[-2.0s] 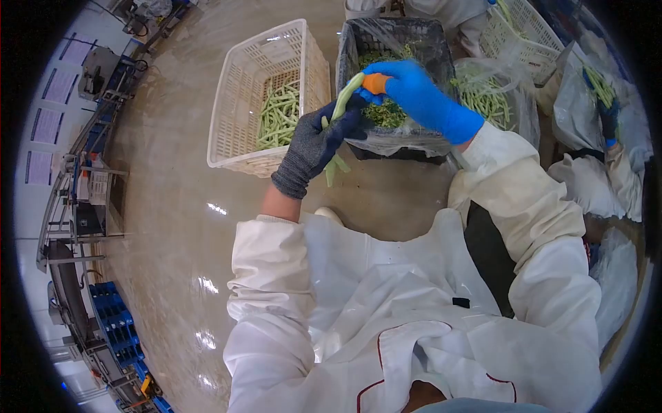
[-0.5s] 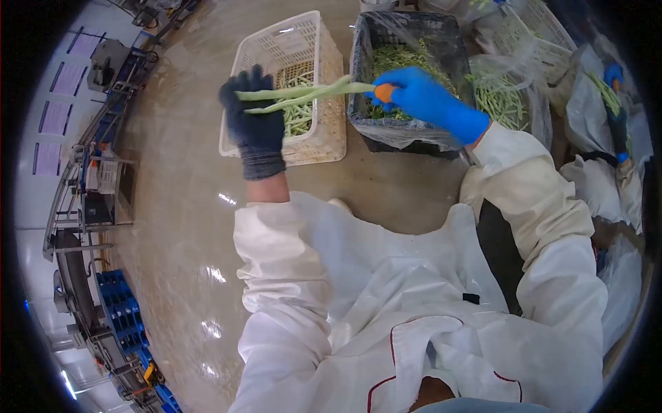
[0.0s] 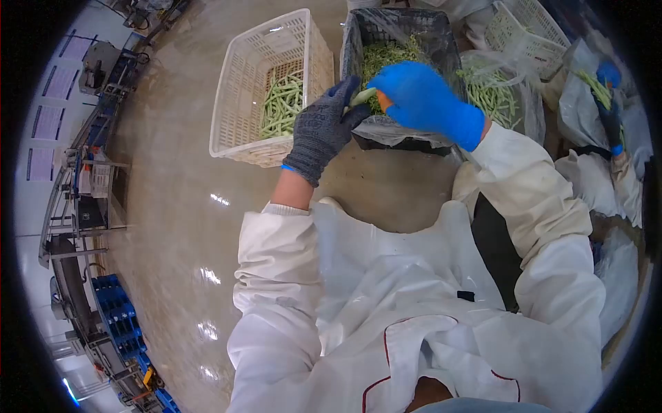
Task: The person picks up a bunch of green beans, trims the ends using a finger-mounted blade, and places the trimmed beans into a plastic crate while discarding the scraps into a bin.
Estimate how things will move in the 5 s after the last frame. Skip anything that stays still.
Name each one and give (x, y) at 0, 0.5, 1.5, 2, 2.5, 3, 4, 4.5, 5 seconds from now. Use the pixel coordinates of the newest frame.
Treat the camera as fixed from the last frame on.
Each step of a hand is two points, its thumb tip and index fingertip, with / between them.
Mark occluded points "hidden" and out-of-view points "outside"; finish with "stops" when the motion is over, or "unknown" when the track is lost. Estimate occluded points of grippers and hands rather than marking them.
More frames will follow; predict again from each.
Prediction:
small bunch of green beans: (354, 101) (262, 94) (349, 118) (346, 116) (237, 108) (306, 109) (332, 89) (350, 95) (271, 85)
left hand: (364, 106)/(357, 85) (225, 83)/(235, 68) (358, 127)/(354, 120) (352, 125)/(358, 97) (211, 92)/(215, 85) (255, 71)/(281, 64) (337, 95)/(330, 86) (354, 103)/(348, 92) (263, 86)/(253, 63)
right hand: (383, 98)/(381, 91) (425, 87)/(425, 86) (378, 113)/(360, 106) (374, 107)/(365, 105) (428, 86)/(435, 85) (387, 96)/(370, 69) (391, 86)/(380, 77) (374, 84)/(370, 81) (412, 90)/(399, 75)

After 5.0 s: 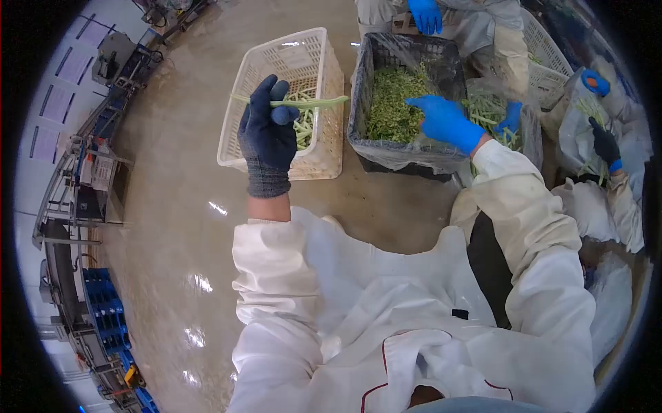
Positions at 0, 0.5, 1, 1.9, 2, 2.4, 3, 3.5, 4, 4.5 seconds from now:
small bunch of green beans: (293, 103) (315, 114) (353, 159) hidden hidden hidden hidden hidden hidden hidden
large bunch of green beans: hidden hidden hidden hidden hidden hidden (521, 157) (497, 146) (494, 139) (527, 141)
left hand: (284, 104)/(277, 80) (297, 98)/(293, 79) (359, 143)/(369, 137) (359, 146)/(342, 128) (368, 152)/(354, 133) (381, 165)/(373, 146) (375, 173)/(370, 151) (374, 177)/(374, 153) (382, 173)/(380, 151) (389, 179)/(385, 155)
right hand: (420, 119)/(409, 103) (381, 134)/(372, 134) (395, 114)/(386, 106) (502, 120)/(504, 125) (500, 144)/(502, 148) (475, 169)/(487, 157) (509, 150)/(513, 147) (494, 156)/(496, 160) (491, 151)/(498, 151) (519, 143)/(527, 139)

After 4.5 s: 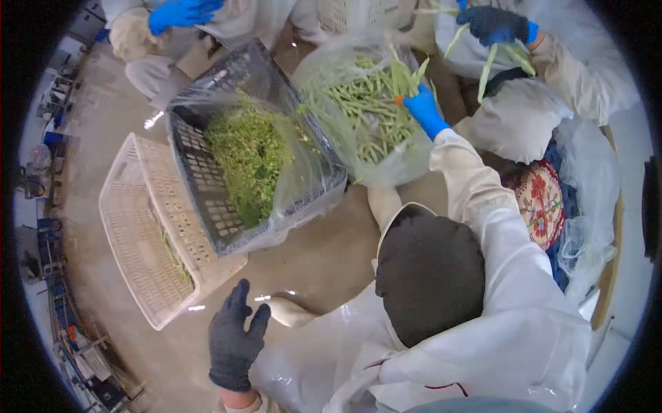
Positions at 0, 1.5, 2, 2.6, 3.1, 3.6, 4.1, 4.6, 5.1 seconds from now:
large bunch of green beans: (407, 88) (182, 343) (182, 339) (197, 320) (195, 325) (175, 328) (199, 338) (174, 335) (171, 328)
left hand: (267, 313)/(244, 286) (112, 349)/(125, 288) (122, 324)/(118, 307) (158, 300)/(157, 279) (220, 317)/(177, 290) (171, 326)/(159, 288) (215, 332)/(204, 302) (170, 324)/(162, 306) (175, 318)/(163, 305)
right hand: (399, 98)/(406, 84) (207, 380)/(188, 352) (218, 362)/(223, 348) (189, 363)/(166, 315) (203, 382)/(178, 340) (195, 340)/(194, 319) (186, 324)/(169, 312) (195, 250)/(191, 239) (219, 327)/(202, 309)

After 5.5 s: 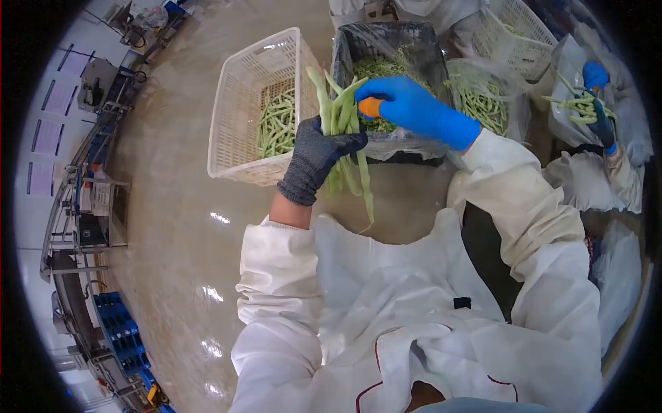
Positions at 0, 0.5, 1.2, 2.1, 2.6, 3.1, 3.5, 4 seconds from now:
large bunch of green beans: (341, 134) (336, 127) (251, 124) (323, 111) (333, 113) (280, 124) (229, 131) (278, 122)
left hand: (362, 138)/(355, 125) (358, 134)/(345, 118) (248, 109)/(249, 102) (342, 129)/(325, 115) (344, 131)/(329, 119) (288, 105)/(286, 90) (222, 114)/(218, 113) (271, 97)/(280, 86)
right hand: (375, 108)/(354, 98) (369, 106)/(360, 103) (397, 102)/(385, 83) (360, 126)/(348, 114) (363, 121)/(353, 112) (374, 126)/(369, 125) (400, 86)/(392, 69) (339, 144)/(332, 131)

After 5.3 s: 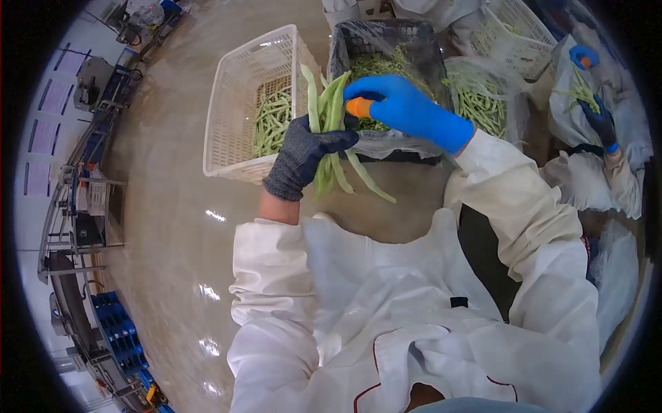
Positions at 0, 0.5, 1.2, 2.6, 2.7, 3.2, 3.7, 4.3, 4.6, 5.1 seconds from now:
large bunch of green beans: (331, 132) (336, 140) (330, 130) (265, 117) (263, 118) (249, 109) (260, 110) (314, 107) (309, 110) (214, 122)
left hand: (351, 138)/(349, 119) (358, 149)/(357, 131) (351, 141)/(342, 110) (267, 102)/(252, 90) (263, 100)/(244, 91) (275, 86)/(242, 81) (267, 89)/(248, 85) (337, 105)/(322, 84) (332, 108)/(315, 74) (216, 108)/(202, 115)
right hand: (357, 107)/(342, 95) (367, 125)/(358, 116) (361, 113)/(351, 108) (343, 110)/(331, 103) (342, 116)/(332, 108) (356, 87)/(346, 80) (377, 31)/(360, 24) (334, 80)/(328, 89) (335, 80)/(328, 88) (387, 75)/(377, 62)

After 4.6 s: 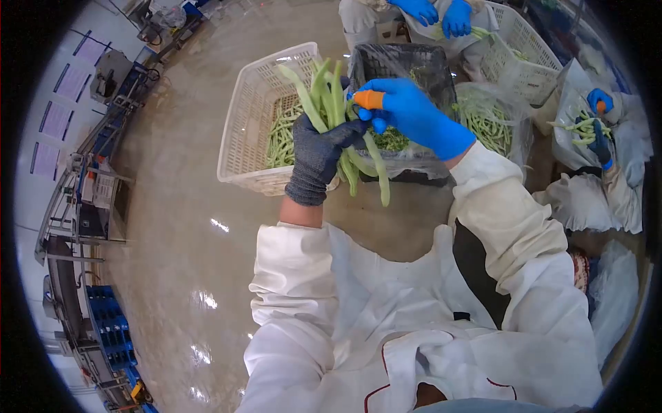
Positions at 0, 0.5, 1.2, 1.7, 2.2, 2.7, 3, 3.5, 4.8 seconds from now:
large bunch of green beans: (335, 124) (239, 127) (314, 121) (308, 131) (335, 131) (347, 126) (340, 121) (244, 133) (324, 120)
left hand: (356, 124)/(343, 92) (242, 114)/(228, 119) (328, 107)/(320, 97) (318, 112)/(327, 95) (351, 136)/(346, 123) (356, 147)/(340, 128) (360, 134)/(347, 120) (236, 117)/(231, 109) (343, 127)/(332, 114)
right hand: (361, 98)/(354, 106) (404, 97)/(396, 86) (349, 148)/(345, 140) (363, 160)/(352, 156) (376, 110)/(356, 99) (379, 130)/(372, 121) (368, 114)/(368, 111) (424, 127)/(417, 117) (382, 116)/(369, 110)

